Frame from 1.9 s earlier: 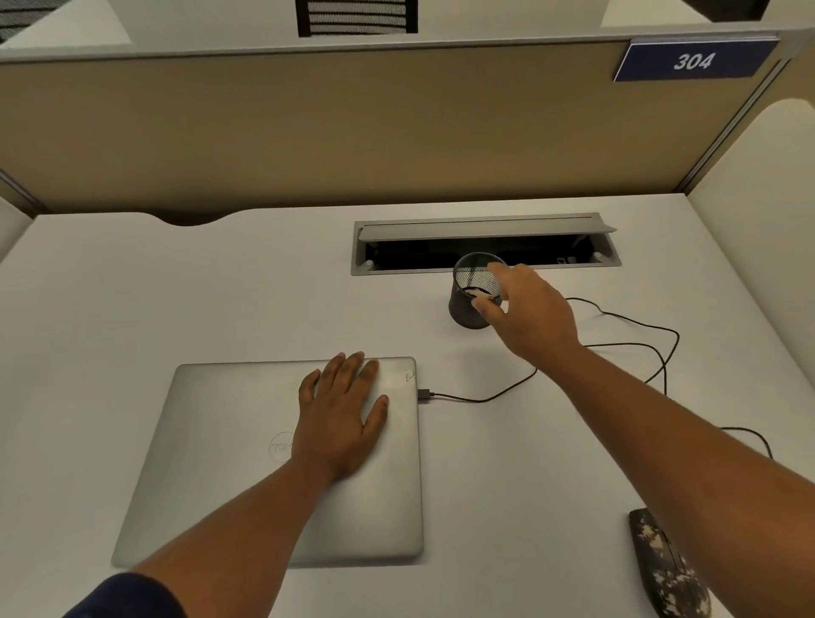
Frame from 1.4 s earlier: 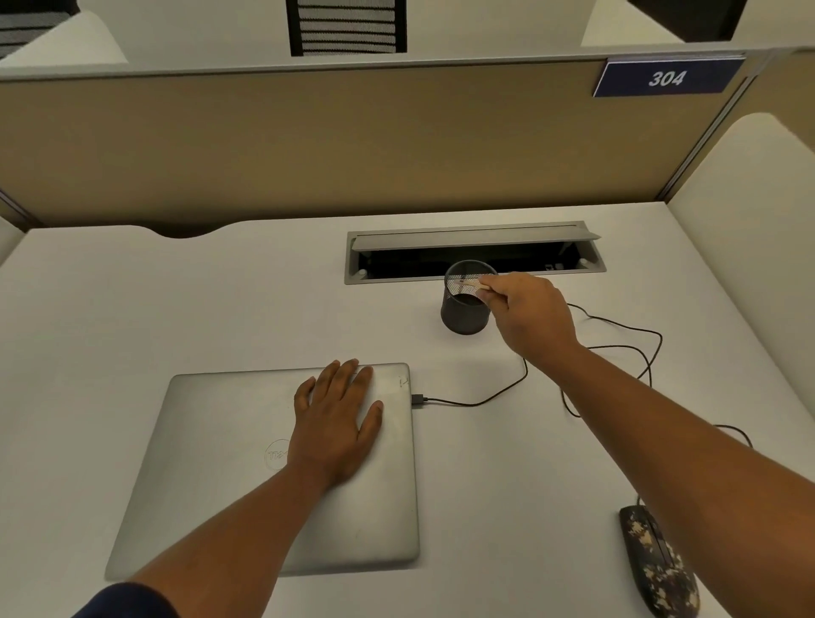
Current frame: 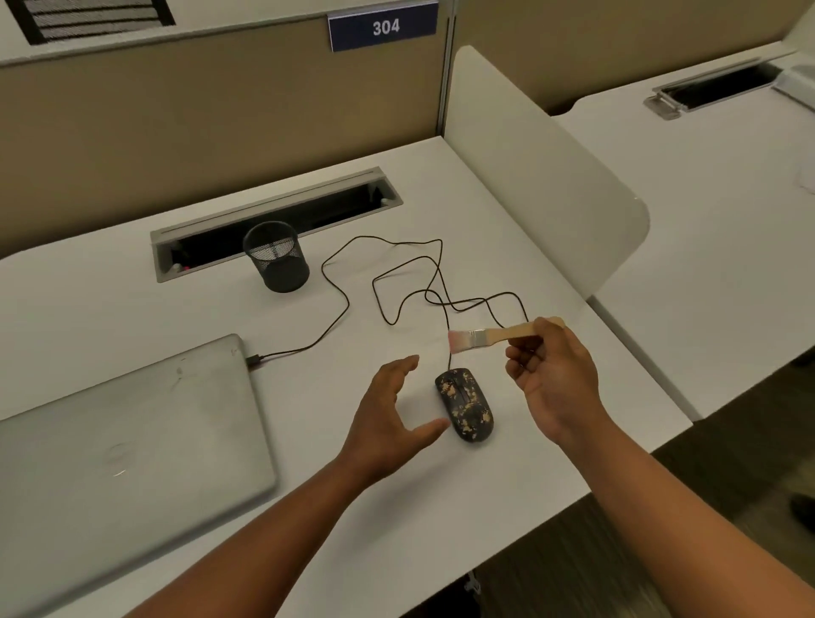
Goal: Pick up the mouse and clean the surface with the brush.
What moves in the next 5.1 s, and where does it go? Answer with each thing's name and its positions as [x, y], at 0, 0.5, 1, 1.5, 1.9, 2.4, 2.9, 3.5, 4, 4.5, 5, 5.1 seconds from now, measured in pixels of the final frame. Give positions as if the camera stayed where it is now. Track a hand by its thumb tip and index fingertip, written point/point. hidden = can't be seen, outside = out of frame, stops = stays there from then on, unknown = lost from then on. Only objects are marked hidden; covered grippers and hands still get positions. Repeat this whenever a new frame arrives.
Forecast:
small wooden-handled brush with pink bristles: [506, 334] [552, 371] [556, 378] [589, 441] outside outside outside outside outside outside outside outside
black wired computer mouse: [465, 405] [465, 405] [470, 406] [484, 467] outside outside outside outside outside outside outside outside
left hand: [449, 426]/[419, 358] [498, 452]/[443, 347] [495, 449]/[445, 353] [496, 529]/[467, 381] outside/[482, 497] outside outside outside outside outside outside outside
right hand: [538, 325]/[530, 330] [572, 364]/[571, 364] [570, 371]/[573, 368] [602, 437]/[609, 431] outside outside outside outside outside outside outside outside

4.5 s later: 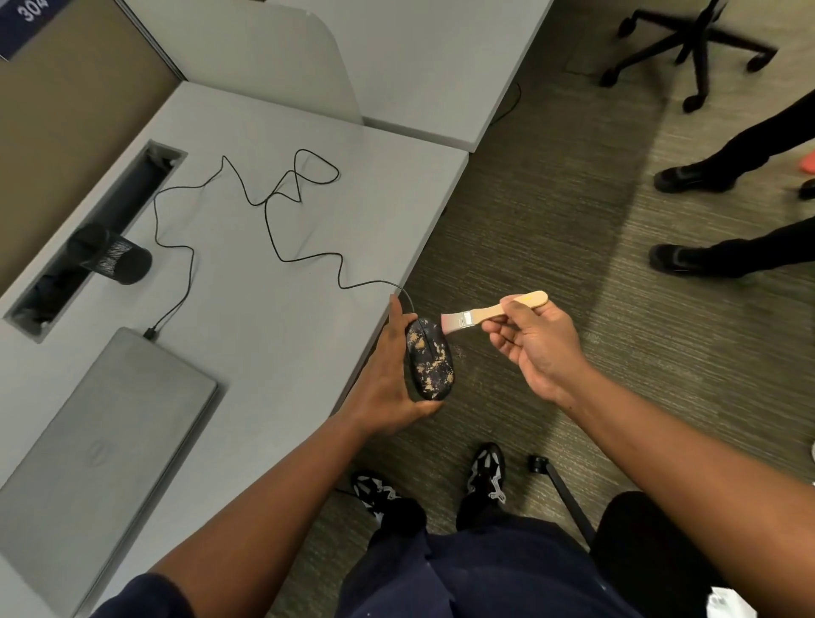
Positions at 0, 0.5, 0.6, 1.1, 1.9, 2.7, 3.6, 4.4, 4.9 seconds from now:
small wooden-handled brush with pink bristles: [494, 311] [478, 310] [486, 309] [475, 302] [472, 306] [475, 318] [497, 324] [490, 335] [476, 325]
black wired computer mouse: [429, 358] [429, 364] [429, 366] [428, 366] [422, 364] [419, 353] [418, 342] stops
left hand: [444, 403]/[392, 292] [444, 408]/[391, 298] [443, 409]/[390, 298] [442, 407]/[388, 296] [437, 406]/[378, 294] [438, 397]/[377, 287] [442, 383]/[378, 277] stops
right hand: [503, 303]/[500, 301] [491, 303]/[487, 301] [495, 301]/[492, 300] [487, 296]/[483, 293] [481, 295]/[475, 294] [489, 309]/[483, 311] [511, 315]/[501, 313] [502, 325]/[494, 324] [491, 315]/[482, 314]

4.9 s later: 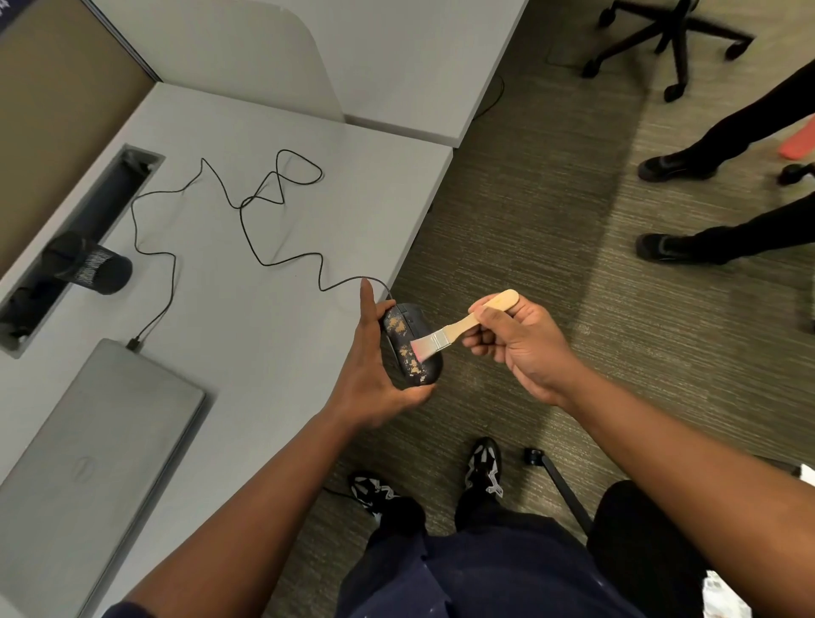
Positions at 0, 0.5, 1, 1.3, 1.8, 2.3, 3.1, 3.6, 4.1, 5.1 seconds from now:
small wooden-handled brush with pink bristles: [466, 324] [484, 318] [469, 341] [462, 344] [461, 340] [454, 298] [468, 327] [466, 319] [459, 324] [448, 338]
right hand: [480, 313]/[471, 313] [493, 305]/[488, 306] [466, 331]/[462, 340] [452, 340]/[442, 341] [453, 337]/[443, 341] [457, 308]/[443, 293] [473, 331]/[456, 333] [468, 330]/[460, 315] [470, 330]/[457, 318] [459, 335]/[445, 329]

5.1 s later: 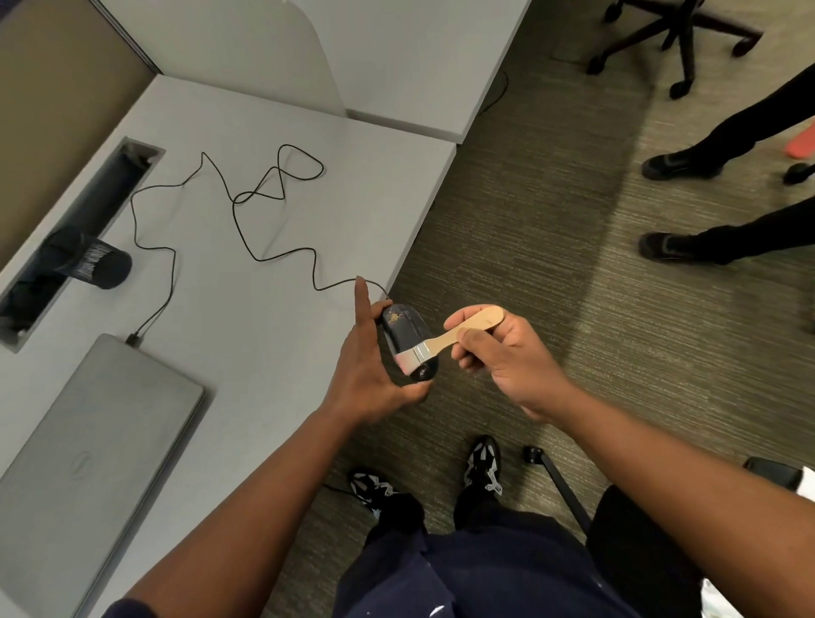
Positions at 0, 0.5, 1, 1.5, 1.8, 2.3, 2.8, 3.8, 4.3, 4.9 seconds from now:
small wooden-handled brush with pink bristles: [450, 338] [469, 330] [480, 330] [456, 343] [457, 351] [487, 334] [473, 331] [451, 309] [463, 291] [471, 304]
black wired computer mouse: [407, 342] [409, 341] [404, 346] [405, 345] [407, 347] [404, 342] [407, 341] [422, 363] stops
left hand: [431, 384]/[361, 276] [434, 384]/[360, 279] [431, 389]/[355, 285] [432, 387]/[363, 281] [432, 388]/[361, 280] [431, 384]/[360, 278] [433, 383]/[365, 279] [432, 407]/[378, 295] stops
right hand: [461, 335]/[446, 328] [480, 327]/[466, 321] [489, 328]/[475, 321] [470, 330]/[450, 336] [467, 337]/[451, 342] [497, 319]/[481, 324] [489, 319]/[472, 322] [458, 294]/[448, 302] [468, 277]/[461, 282] [469, 282]/[465, 291]

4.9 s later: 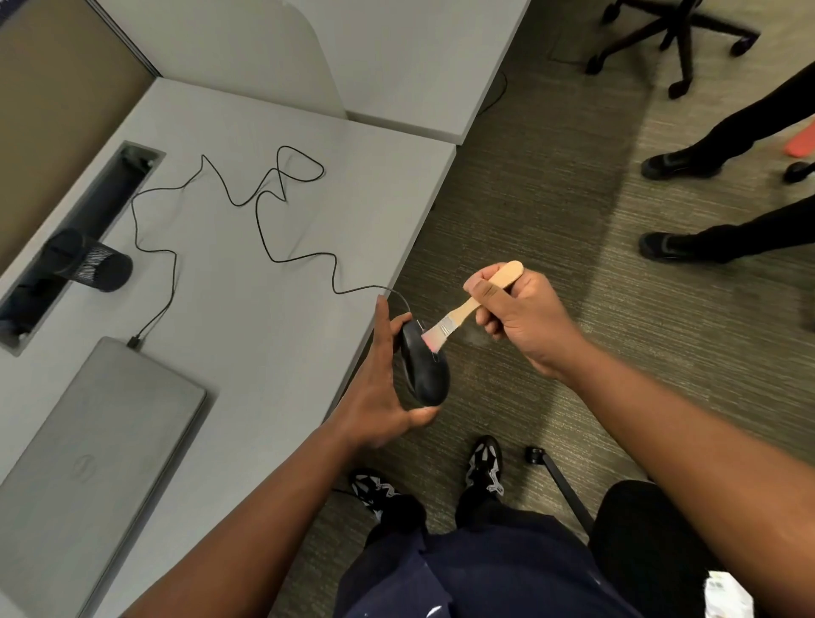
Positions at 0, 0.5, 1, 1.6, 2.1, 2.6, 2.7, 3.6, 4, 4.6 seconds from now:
small wooden-handled brush with pink bristles: [472, 305] [450, 304] [471, 313] [450, 328] [466, 304] [456, 340] [462, 337] [455, 334] stops
black wired computer mouse: [424, 363] [431, 367] [422, 367] [421, 352] [421, 352] [413, 354] [414, 357] [416, 353] stops
left hand: [439, 411]/[380, 295] [443, 412]/[386, 297] [439, 415]/[375, 295] [444, 397]/[361, 283] [440, 398]/[368, 281] [435, 398]/[367, 280] [436, 401]/[370, 282] [436, 398]/[373, 277] stops
right hand: [470, 283]/[466, 292] [444, 287]/[443, 298] [466, 295]/[462, 305] [449, 336]/[435, 319] [468, 304]/[452, 298] [461, 344]/[440, 352] [463, 336]/[443, 345] [461, 336]/[442, 349] [460, 338]/[437, 342] [467, 344]/[445, 345]

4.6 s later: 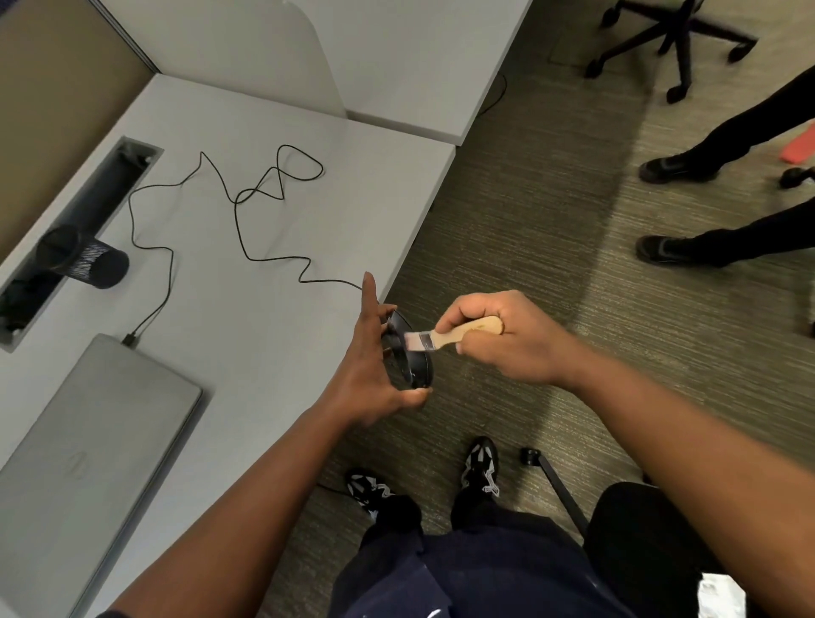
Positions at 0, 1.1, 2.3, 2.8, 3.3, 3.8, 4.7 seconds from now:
small wooden-handled brush with pink bristles: [453, 334] [441, 339] [473, 318] [472, 295] [454, 335] [454, 307] [471, 337]
black wired computer mouse: [407, 350] [409, 347] [407, 340] [414, 340] [413, 341] [415, 335] [405, 338]
right hand: [465, 345]/[443, 345] [440, 344]/[428, 343] [471, 319]/[458, 320] [467, 302]/[453, 295] [455, 343]/[435, 343] [445, 318]/[432, 315] [464, 348]/[452, 352]

